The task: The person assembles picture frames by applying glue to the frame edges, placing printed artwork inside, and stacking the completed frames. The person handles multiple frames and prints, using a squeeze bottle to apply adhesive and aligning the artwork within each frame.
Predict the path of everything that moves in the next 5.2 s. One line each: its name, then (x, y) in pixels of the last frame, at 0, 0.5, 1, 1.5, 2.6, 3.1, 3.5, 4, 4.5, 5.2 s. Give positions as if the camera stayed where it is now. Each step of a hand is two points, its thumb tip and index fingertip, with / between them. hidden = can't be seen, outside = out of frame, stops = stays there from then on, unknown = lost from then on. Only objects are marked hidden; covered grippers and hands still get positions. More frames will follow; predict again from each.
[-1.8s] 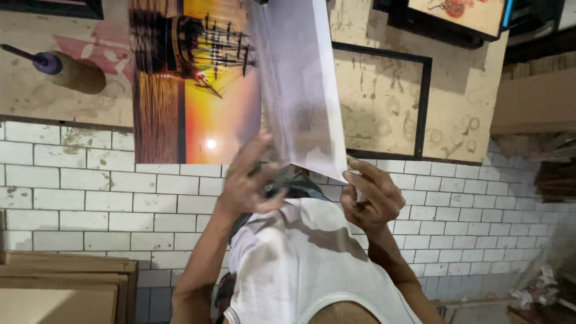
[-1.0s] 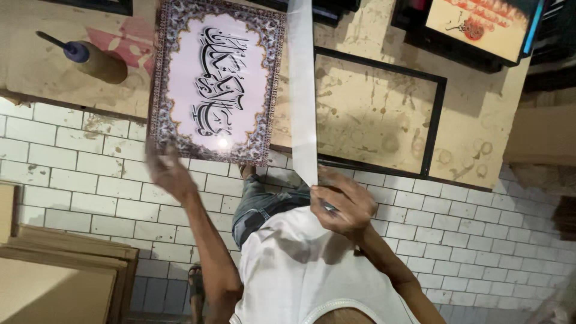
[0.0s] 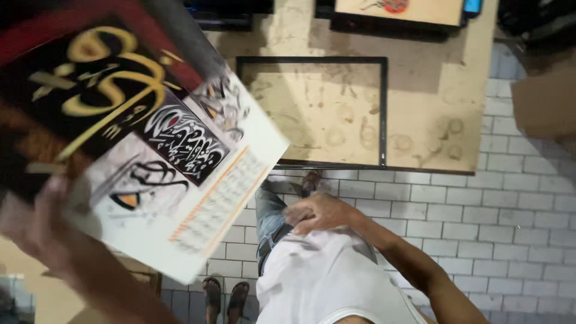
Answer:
black, red and white calligraphy print: (135, 121) (289, 122) (306, 117) (309, 113) (311, 112) (307, 112) (315, 117) (311, 113) (349, 91) outside
black picture frame: (311, 112) (311, 112) (311, 112) (310, 111) (311, 111) (307, 112) (315, 117) (311, 113) (349, 91) outside
left hand: (74, 187)/(57, 164) (239, 177)/(233, 170) (243, 165)/(235, 152) (246, 155)/(237, 142) (242, 163)/(236, 154) (252, 129)/(231, 109) (270, 99)/(265, 46) (267, 118)/(235, 98) (267, 111)/(258, 104) outside
right hand: (298, 226)/(289, 209) (371, 154)/(371, 152) (376, 146)/(388, 132) (369, 145)/(385, 133) (384, 167)/(384, 161) (372, 127)/(397, 105) (358, 98)/(371, 47) (362, 125)/(396, 97) (413, 125)/(433, 114) outside

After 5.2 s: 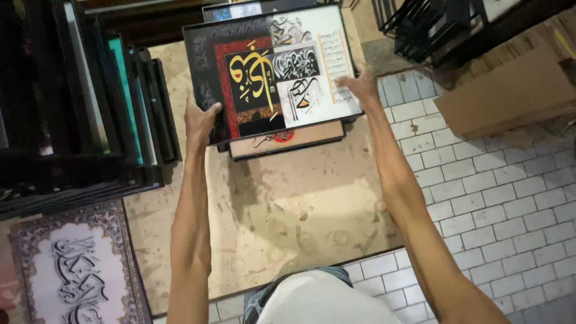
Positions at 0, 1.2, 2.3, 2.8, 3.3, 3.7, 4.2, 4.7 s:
black, red and white calligraphy print: (273, 72) (265, 93) stops
black picture frame: (273, 72) (264, 95) stops
black picture frame: hidden outside outside outside outside outside (72, 278) (250, 221)
glue squeeze bottle with blue nozzle: outside outside outside outside (224, 233) (354, 275) (438, 254) (409, 227)
left hand: (220, 104)/(202, 88) (105, 319)/outside outside outside outside outside outside/(201, 316) (281, 272)/(294, 259)
right hand: (336, 80)/(339, 66) (201, 214)/(197, 198) outside/(3, 305) outside (236, 217)/(227, 205) (372, 276)/(358, 248) (456, 265)/(429, 235) (402, 231)/(404, 219)

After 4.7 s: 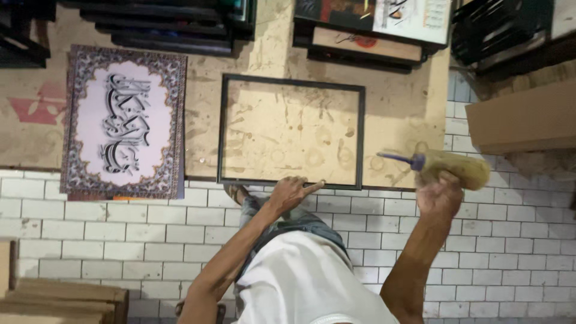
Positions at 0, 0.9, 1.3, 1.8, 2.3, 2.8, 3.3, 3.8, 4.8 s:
glue squeeze bottle with blue nozzle: (452, 169) (268, 148) (267, 154) (271, 139) (271, 82) (276, 94) (398, 101) (349, 148) (268, 153)
left hand: (303, 191)/(321, 182) (254, 181)/(232, 172) (255, 184)/(233, 174) (259, 186)/(237, 177) (257, 188)/(237, 175) (254, 187)/(234, 177) (247, 188)/(236, 186) (243, 191)/(234, 187) (241, 185)/(228, 180)
right hand: (441, 173)/(445, 165) (272, 157)/(271, 150) (269, 166)/(269, 150) (268, 148)/(272, 129) (266, 83)/(273, 63) (268, 100)/(280, 76) (379, 99)/(397, 89) (340, 150)/(343, 138) (265, 165)/(266, 143)

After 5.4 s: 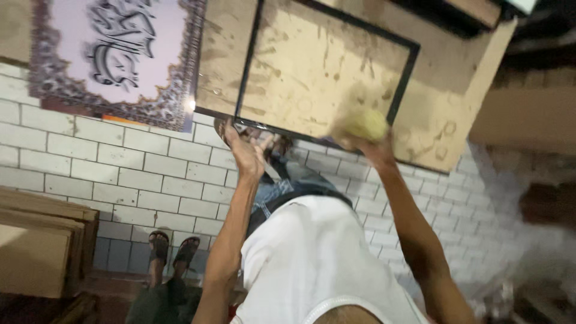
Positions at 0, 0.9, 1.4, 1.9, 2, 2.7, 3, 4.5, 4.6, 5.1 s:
lilac calligraphy print with ornate border: (119, 45) (119, 45) (111, 13) (112, 2) (100, 1) (212, 100) (292, 103) (324, 76) stops
glue squeeze bottle with blue nozzle: (362, 126) outside outside outside stops
left hand: (229, 129)/(231, 117) (133, 122)/(137, 120) (97, 89)/(96, 88) (92, 68)/(84, 70) (84, 63)/(80, 67) (37, 74)/(28, 72) (192, 82)/(187, 62) (232, 96)/(218, 83) (231, 105)/(219, 91) (235, 98)/(235, 89)
right hand: (346, 137)/(353, 121) outside outside (252, 24)/(249, 27) (245, 35)/(242, 41) (335, 85)/(333, 87) (370, 126)/(368, 125) (365, 139)/(373, 137) (362, 144)/(367, 141) (372, 142)/(368, 136)

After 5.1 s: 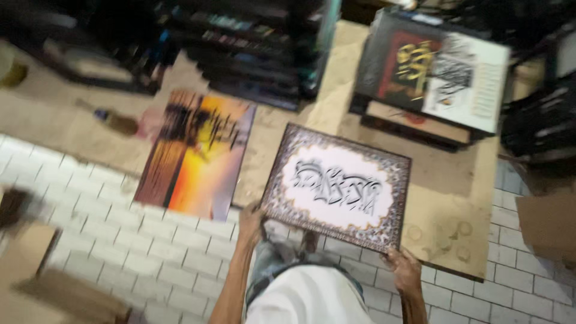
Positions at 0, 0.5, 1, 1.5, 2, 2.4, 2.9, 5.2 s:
lilac calligraphy print with ornate border: (337, 189) (334, 189) (388, 178) (499, 97) (495, 44) (464, 59) (466, 61) (381, 78)
black picture frame: (337, 189) (330, 186) (395, 173) (528, 90) (499, 43) (448, 64) (452, 64) (378, 78)
left hand: (265, 207)/(266, 200) (262, 214)/(262, 203) (304, 160)/(300, 156) (370, 164)/(359, 150) (369, 132)/(361, 128) (360, 129)/(345, 121) (356, 130)/(350, 127) (148, 235)/(149, 234)
right hand: (392, 250)/(388, 244) (399, 265)/(398, 257) (463, 253)/(461, 243) (556, 89)/(557, 74) (494, 46)/(489, 32) (463, 117)/(460, 110) (434, 184)/(430, 181) (227, 68)/(219, 49)

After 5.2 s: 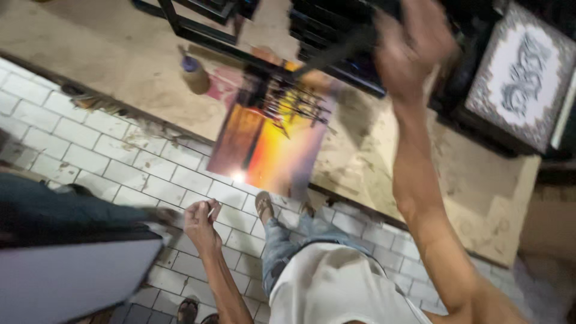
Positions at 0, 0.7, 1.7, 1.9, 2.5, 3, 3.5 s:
black picture frame: (270, 22) (389, 173) (407, 167) (407, 167) (386, 174) (381, 171) (381, 175)
glue squeeze bottle with blue nozzle: (194, 75) (194, 75) (211, 88) (298, 147) (459, 234) (448, 218) (451, 227)
left hand: (204, 203)/(204, 202) (304, 185)/(301, 170) (233, 87)/(209, 71) (309, 159)/(300, 153) (334, 206)/(338, 195) (332, 202)/(337, 191) (336, 193)/(327, 167)
right hand: (416, 49)/(434, 29) (428, 240)/(426, 239) (324, 194)/(320, 186) (340, 193)/(318, 189) (470, 242)/(457, 227) (455, 225)/(453, 222) (455, 232)/(452, 222)

